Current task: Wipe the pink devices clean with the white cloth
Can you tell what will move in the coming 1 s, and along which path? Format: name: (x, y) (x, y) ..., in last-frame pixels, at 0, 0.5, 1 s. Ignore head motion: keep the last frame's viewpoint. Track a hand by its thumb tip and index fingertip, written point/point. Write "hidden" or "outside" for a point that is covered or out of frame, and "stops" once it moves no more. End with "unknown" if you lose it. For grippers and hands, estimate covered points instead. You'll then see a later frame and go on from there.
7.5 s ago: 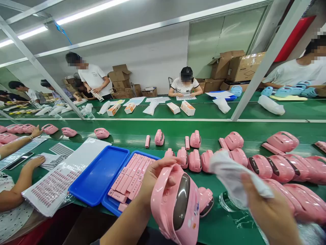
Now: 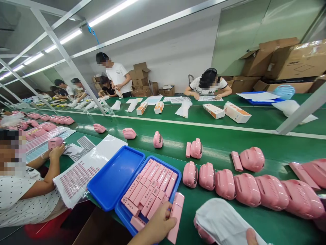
white cloth: hidden (187, 196) (180, 200)
slim pink remote: (176, 216) (178, 225) hidden
left hand: (175, 220)/(177, 213) (175, 201)/(189, 211) unknown

